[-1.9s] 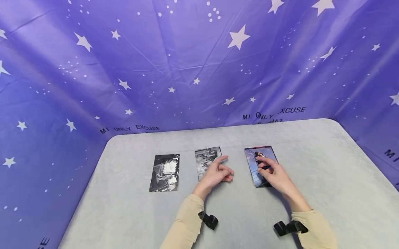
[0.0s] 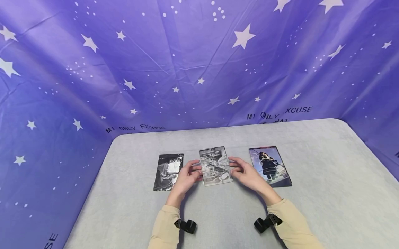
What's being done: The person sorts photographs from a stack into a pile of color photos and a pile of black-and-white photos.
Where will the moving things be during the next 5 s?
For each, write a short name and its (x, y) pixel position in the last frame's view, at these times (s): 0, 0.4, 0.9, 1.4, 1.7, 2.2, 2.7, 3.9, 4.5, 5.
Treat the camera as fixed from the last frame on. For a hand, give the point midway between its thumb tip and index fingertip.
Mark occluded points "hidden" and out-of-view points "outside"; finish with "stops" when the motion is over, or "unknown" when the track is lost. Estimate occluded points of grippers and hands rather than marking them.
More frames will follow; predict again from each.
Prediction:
black-and-white group scene photo: (215, 165) (218, 166) (218, 166) (215, 167) (212, 166) (207, 167) (201, 167) (183, 171) (174, 172) (169, 172)
left hand: (202, 168) (203, 167) (204, 168) (202, 168) (199, 167) (195, 167) (189, 168) (170, 172) (162, 173) (158, 173)
right hand: (233, 166) (235, 165) (236, 164) (231, 166) (228, 164) (224, 164) (217, 164) (198, 169) (188, 171) (184, 172)

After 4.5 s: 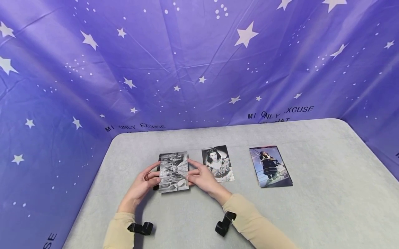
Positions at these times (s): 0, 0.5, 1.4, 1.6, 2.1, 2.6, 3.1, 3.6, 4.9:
left hand: (162, 172) (158, 173) (155, 171) (154, 171) (158, 170) (163, 170) (171, 171) (182, 172) (204, 166)
right hand: (189, 170) (184, 171) (187, 172) (190, 174) (199, 173) (208, 171) (214, 170) (222, 167) (236, 161)

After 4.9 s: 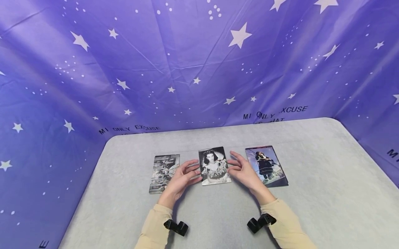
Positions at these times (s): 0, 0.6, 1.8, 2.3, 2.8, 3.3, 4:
black-and-white portrait photo of a woman: (214, 165) (215, 168) (206, 168) (202, 166) (196, 169) (188, 174) (172, 175)
left hand: (200, 168) (202, 170) (195, 166) (190, 166) (184, 170) (176, 175) (160, 175)
right hand: (232, 162) (230, 165) (221, 163) (217, 160) (210, 163) (202, 169) (188, 171)

